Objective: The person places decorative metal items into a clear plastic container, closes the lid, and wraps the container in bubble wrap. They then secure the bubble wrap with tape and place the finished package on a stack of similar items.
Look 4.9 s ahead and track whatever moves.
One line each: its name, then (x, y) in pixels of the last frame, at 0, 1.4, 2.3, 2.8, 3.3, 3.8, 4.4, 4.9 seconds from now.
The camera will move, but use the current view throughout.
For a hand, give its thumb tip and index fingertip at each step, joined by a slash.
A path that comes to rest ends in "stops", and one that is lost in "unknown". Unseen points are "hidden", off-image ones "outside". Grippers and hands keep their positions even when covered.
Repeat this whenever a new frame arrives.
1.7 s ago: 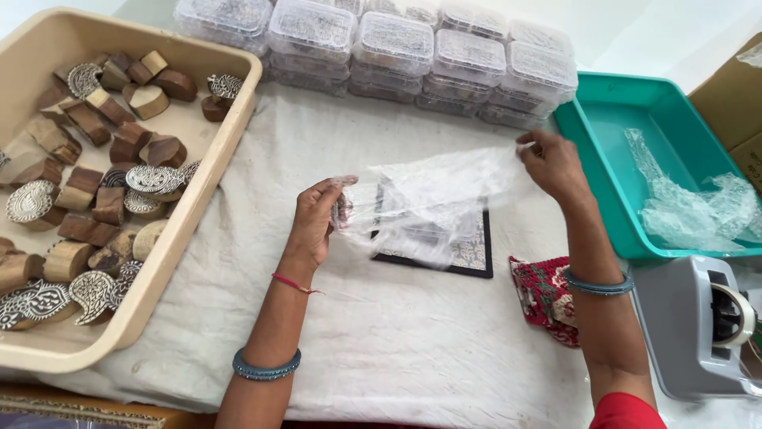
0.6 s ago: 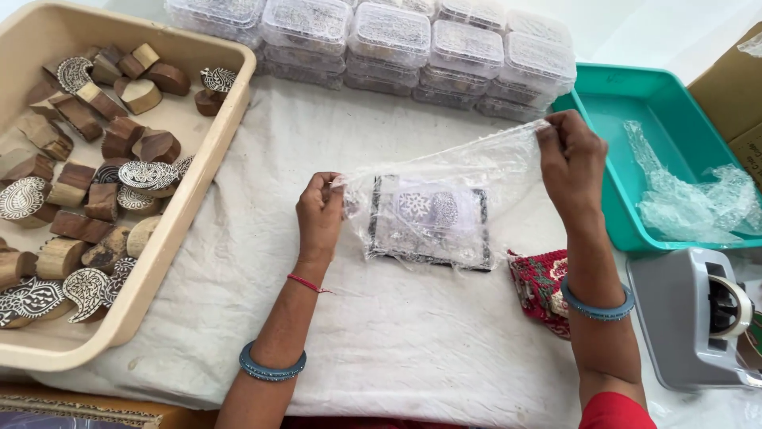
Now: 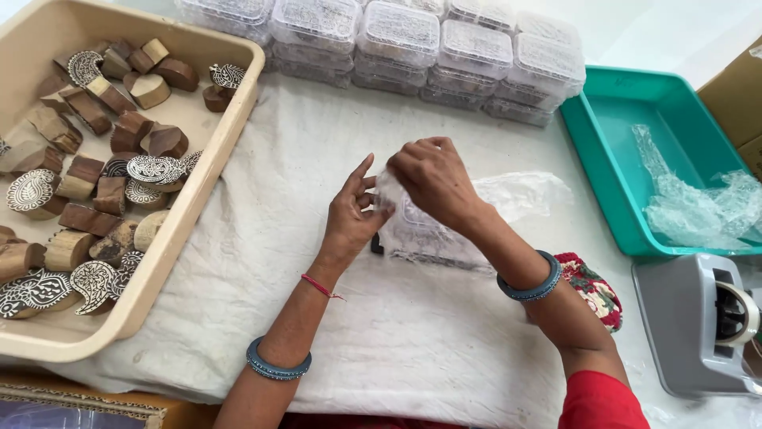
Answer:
clear bubble wrap sheet: (458, 217) (433, 187) (434, 209) (433, 209) (431, 215) (426, 213) (478, 106) (442, 213)
left hand: (395, 206)/(372, 154) (346, 180)/(353, 185) (383, 192)/(378, 159) (457, 242)/(448, 190) (396, 185)/(385, 160) (350, 159)/(347, 126) (361, 77)/(361, 61) (322, 226)/(334, 215)
right hand: (392, 169)/(396, 166) (493, 101)/(506, 106) (543, 195)/(538, 167) (528, 180)/(518, 152) (473, 185)/(469, 182) (484, 184)/(489, 177) (623, 115)/(619, 108) (513, 291)/(500, 268)

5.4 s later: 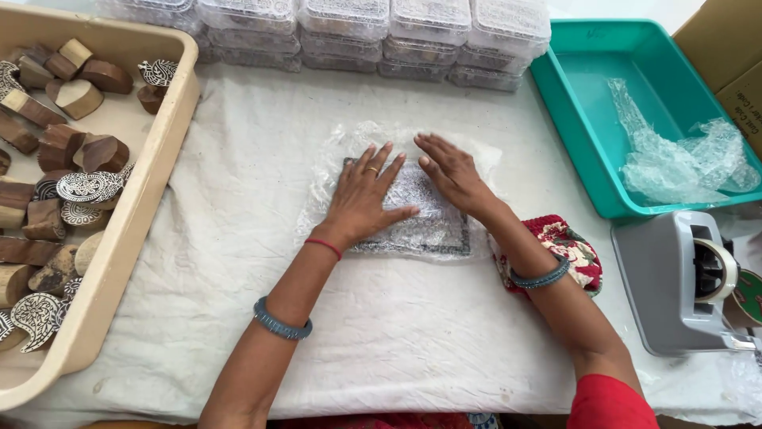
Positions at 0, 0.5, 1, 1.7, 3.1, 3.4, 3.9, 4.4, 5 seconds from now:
clear bubble wrap sheet: (402, 193) (403, 201) (388, 200) (395, 201) (396, 201) (407, 201) (400, 197) (406, 193) (395, 197)
left hand: (418, 214)/(404, 155) (394, 251)/(370, 160) (320, 182)/(299, 152) (393, 227)/(377, 157) (382, 242)/(373, 155) (370, 177)/(358, 153) (355, 181)/(339, 167) (377, 183)/(338, 121) (308, 159)/(319, 148)
right hand: (421, 161)/(417, 140) (470, 175)/(471, 155) (382, 221)/(391, 167) (407, 224)/(414, 153) (420, 240)/(430, 162) (455, 168)/(440, 170) (462, 177)/(462, 178) (498, 185)/(488, 168) (413, 158)/(403, 126)

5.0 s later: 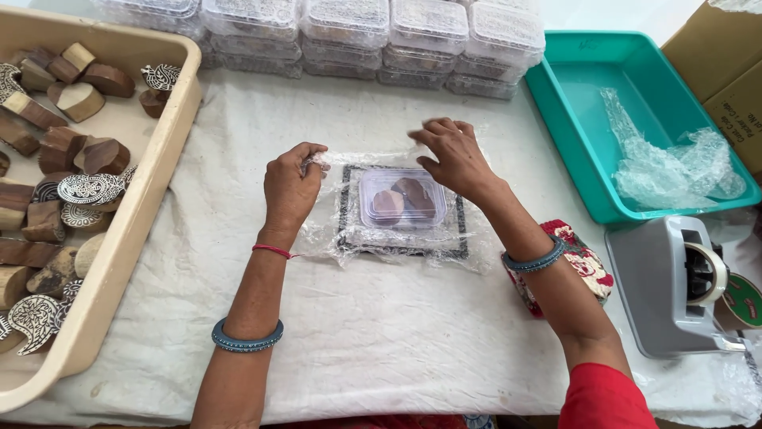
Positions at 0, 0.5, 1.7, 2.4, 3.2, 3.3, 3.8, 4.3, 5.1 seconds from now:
left hand: (314, 161)/(325, 150) (402, 219)/(407, 167) (415, 222)/(397, 196) (393, 181)/(380, 196) stops
right hand: (417, 161)/(408, 130) (431, 197)/(425, 192) (446, 187)/(450, 187) (441, 196)/(443, 162) (440, 176)/(439, 160) (438, 176)/(439, 164) (442, 195)/(442, 174) (474, 196)/(481, 175) (431, 207)/(433, 180)

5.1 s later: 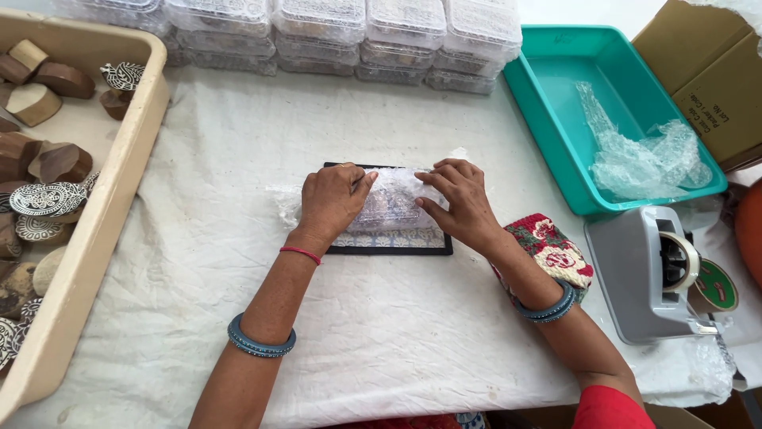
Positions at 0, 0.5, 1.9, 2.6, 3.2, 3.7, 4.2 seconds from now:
left hand: (375, 175)/(361, 194) (376, 176)/(362, 191) (379, 170)/(365, 190) (288, 152)/(288, 145) (372, 202)/(368, 191) (375, 198)/(363, 198) (366, 200)/(358, 195)
right hand: (416, 205)/(417, 178) (412, 187)/(415, 180) (381, 199)/(378, 163) (391, 186)/(389, 181) (392, 191)/(387, 183) (380, 195)/(385, 183) (376, 199)/(387, 197)

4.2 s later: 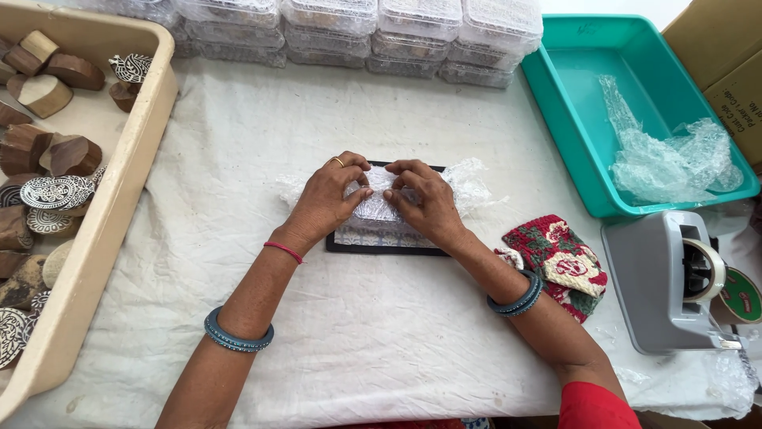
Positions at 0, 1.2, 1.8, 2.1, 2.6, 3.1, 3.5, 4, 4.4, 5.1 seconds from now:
clear bubble wrap sheet: (380, 195) (392, 198) (393, 198) (399, 199) (397, 201) (398, 198) (395, 199) (395, 201) (395, 206) (388, 204)
left hand: (373, 196)/(366, 191) (383, 206)/(382, 185) (394, 210)/(379, 193) (403, 207)/(392, 190) (386, 196)/(391, 164) (388, 198)/(384, 194) (389, 190)/(383, 182) (390, 192)/(393, 174) (388, 190)/(391, 178) (289, 160)/(300, 134)
right hand: (384, 195)/(394, 193) (421, 167)/(423, 162) (431, 192)/(438, 194) (426, 193)/(435, 186) (416, 201)/(424, 194) (412, 198)/(419, 192) (415, 194)/(426, 186) (421, 185)/(428, 181) (440, 182)/(443, 167) (400, 233)/(399, 193)

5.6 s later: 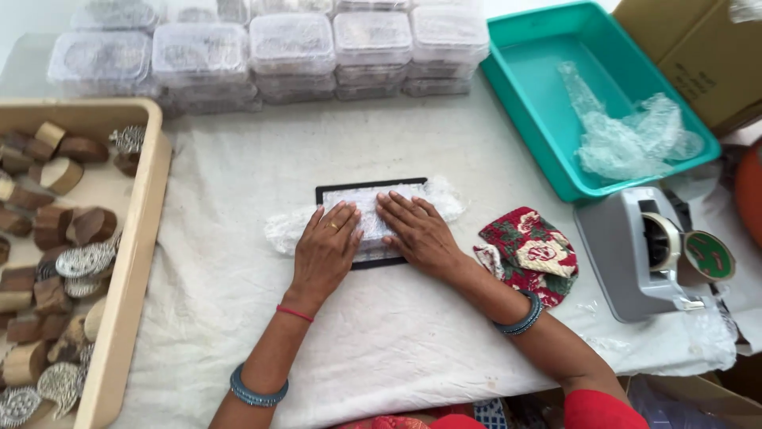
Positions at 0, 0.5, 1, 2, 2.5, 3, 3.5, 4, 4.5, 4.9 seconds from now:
strip of clear tape: hidden hidden hidden hidden (695, 265) (688, 273) (716, 298) (705, 339) (429, 230) (367, 209)
left hand: (360, 232)/(358, 212) (364, 217)/(363, 195) (356, 214)/(354, 197) (359, 211)/(354, 193) (359, 217)/(355, 196) (355, 220)/(350, 200) (354, 218)/(349, 198) (358, 216)/(354, 197) stops
right hand: (384, 239)/(378, 205) (387, 230)/(379, 207) (385, 229)/(380, 195) (483, 178)/(470, 172) (713, 274)/(717, 275) (689, 285)/(685, 288) (723, 312)/(715, 319) (714, 347)/(719, 350) (427, 242)/(436, 238) (374, 215)/(385, 209)

